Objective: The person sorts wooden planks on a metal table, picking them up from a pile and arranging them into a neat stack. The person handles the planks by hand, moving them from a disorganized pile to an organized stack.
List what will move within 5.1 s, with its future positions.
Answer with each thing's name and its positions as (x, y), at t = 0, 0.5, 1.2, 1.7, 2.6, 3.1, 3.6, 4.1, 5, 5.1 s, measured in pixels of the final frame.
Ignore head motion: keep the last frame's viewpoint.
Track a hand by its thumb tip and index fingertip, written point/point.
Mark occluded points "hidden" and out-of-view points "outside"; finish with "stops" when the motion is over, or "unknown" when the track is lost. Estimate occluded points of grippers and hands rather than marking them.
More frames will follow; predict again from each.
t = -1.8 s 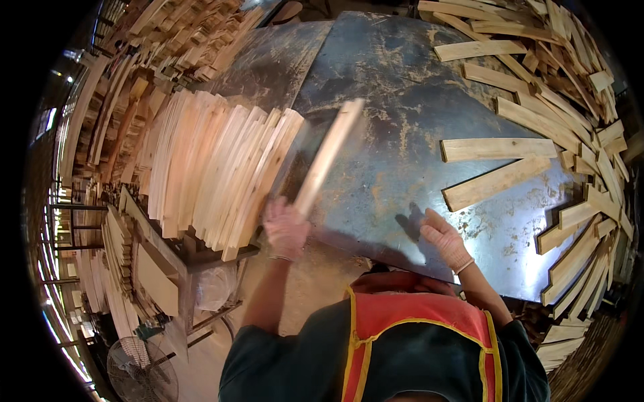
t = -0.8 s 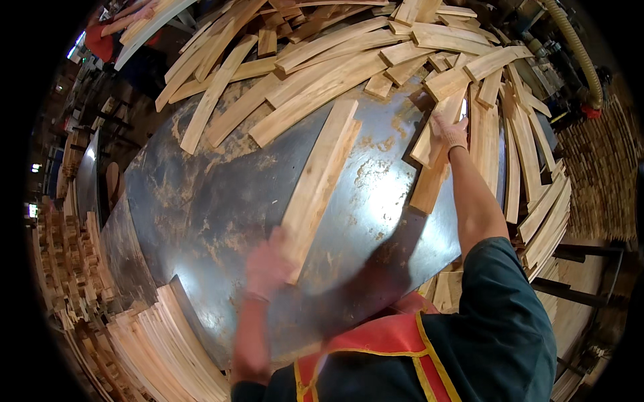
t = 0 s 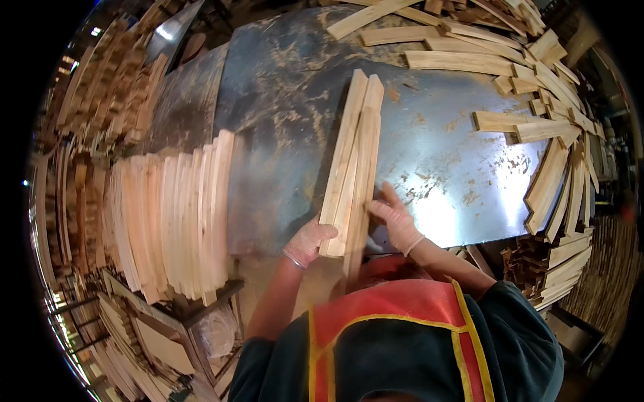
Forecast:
light wooden plank: (342, 161) (310, 191) (256, 184) hidden hidden hidden hidden hidden hidden hidden
tan wooden plank: (352, 173) (326, 192) (266, 186) hidden hidden hidden hidden hidden hidden hidden
brownish wooden plank: (364, 181) (344, 206) (405, 165) (409, 164) (417, 162) (357, 178) (320, 174) (318, 182) (238, 219) (236, 215)
golden wooden plank: (511, 123) (511, 123) (511, 123) (511, 123) (511, 123) (511, 123) (457, 123) (483, 107) hidden hidden
pale plank with a small knot: (548, 131) (548, 131) (548, 131) (556, 124) (506, 112) (506, 112) (506, 112) (501, 111) hidden hidden
left hand: (339, 234)/(349, 213) (319, 230)/(316, 213) (268, 224)/(240, 203) (273, 206)/(255, 189) (393, 214)/(389, 172) (345, 240)/(330, 218) (328, 227)/(311, 224) (326, 230)/(311, 225) (252, 236)/(226, 229) (246, 242)/(221, 231)
right hand: (366, 211)/(369, 193) (346, 203)/(347, 191) (395, 205)/(389, 192) (550, 102)/(555, 110) (407, 197)/(404, 188) (355, 210)/(351, 198) (470, 149)/(474, 127) (484, 155)/(499, 133) (424, 207)/(427, 189) (455, 189)/(459, 176)

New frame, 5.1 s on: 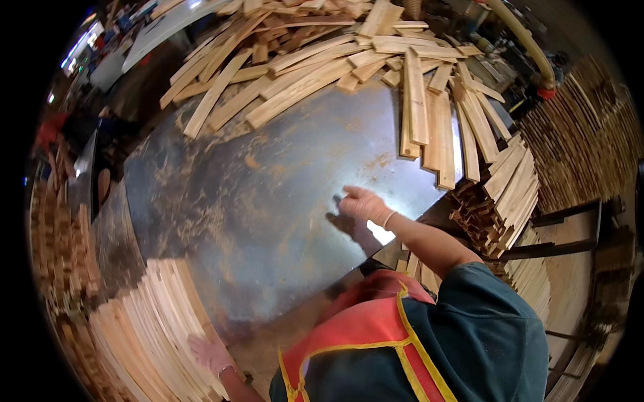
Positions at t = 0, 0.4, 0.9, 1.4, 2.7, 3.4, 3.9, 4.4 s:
knotted yellowish plank: (408, 116) (408, 116) (419, 122) (347, 147) hidden hidden hidden hidden
pale wooden plank: (417, 95) (423, 93) (420, 87) (331, 152) hidden hidden hidden hidden
orange-tan wooden plank: hidden hidden hidden hidden (383, 133) (360, 191) (290, 236) (241, 271)
knotted wooden plank: hidden (464, 49) (464, 49) (464, 49) (464, 49) (380, 103) (362, 123) (220, 277)
light wooden plank: hidden hidden hidden hidden (420, 82) (401, 106) (368, 111) (237, 258)
left hand: (210, 335)/(187, 334) (259, 290)/(231, 270) (354, 203)/(330, 182) (350, 198)/(319, 173) (225, 331)/(201, 328) (352, 227)/(334, 198) (305, 302)/(283, 286) (285, 321)/(273, 312)
right hand: (342, 203)/(345, 189) (403, 127)/(423, 110) (409, 123)/(426, 106) (425, 143)/(437, 134) (363, 174)/(358, 159) (390, 134)/(377, 121) (372, 126)/(357, 109) (239, 251)/(252, 234)

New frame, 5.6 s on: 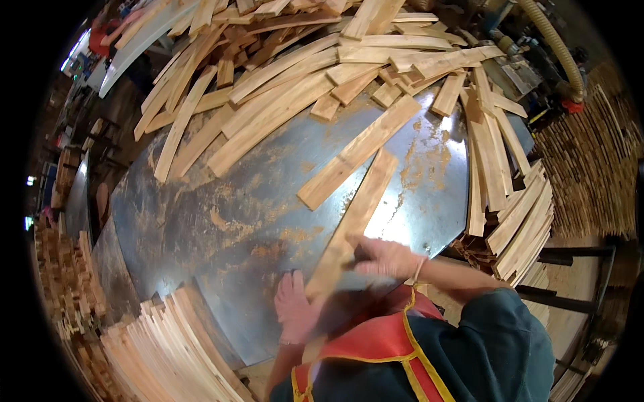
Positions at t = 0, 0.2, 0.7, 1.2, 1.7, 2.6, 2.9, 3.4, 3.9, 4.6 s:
tan wooden plank: (350, 225) (339, 246) (262, 296) (222, 323) hidden hidden hidden hidden hidden hidden
long light wooden plank: (359, 151) (349, 165) (278, 265) (224, 328) hidden hidden hidden hidden hidden hidden
bunch of wooden planks: (485, 161) (485, 161) (485, 161) (485, 161) (484, 167) (436, 188) (359, 226) (284, 291) (234, 326) hidden
narrow wooden plank: hidden hidden hidden hidden hidden (382, 173) (327, 241) (264, 309) (225, 324) hidden
broad golden plank: hidden hidden hidden hidden (413, 106) (413, 106) (413, 106) (413, 106) (413, 106) (317, 267)
tan wooden plank: hidden hidden hidden hidden hidden hidden hidden hidden (416, 128) (401, 132)
left hand: (319, 299)/(295, 273) (325, 298)/(301, 271) (290, 342)/(282, 328) (245, 354)/(230, 353) (261, 333)/(236, 318) (370, 214)/(358, 191) (325, 303)/(324, 284) (274, 346)/(278, 333) (247, 332)/(227, 330) (297, 293)/(265, 279)
right hand: (357, 263)/(356, 222) (365, 179)/(348, 153) (283, 269)/(291, 264) (284, 315)/(278, 296) (466, 160)/(477, 156) (431, 215)/(436, 183) (345, 276)/(345, 235) (295, 320)/(284, 292) (295, 302)/(289, 284) (390, 136)/(399, 128)

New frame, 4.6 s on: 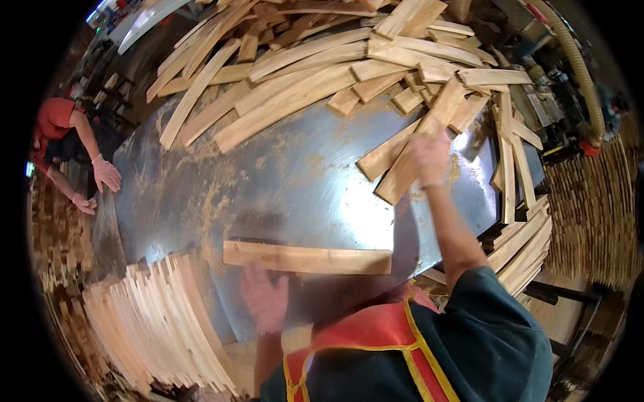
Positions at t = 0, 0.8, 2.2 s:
broad golden plank: (307, 258) (210, 300) hidden
tan wooden plank: (420, 143) (244, 273) hidden
yellowish wooden plank: (392, 149) (392, 149) (357, 197)
left hand: (282, 280)/(254, 261) (225, 326)/(207, 317) (302, 299)/(274, 277)
right hand: (406, 142)/(417, 136) (311, 270)/(305, 239) (391, 205)/(366, 173)

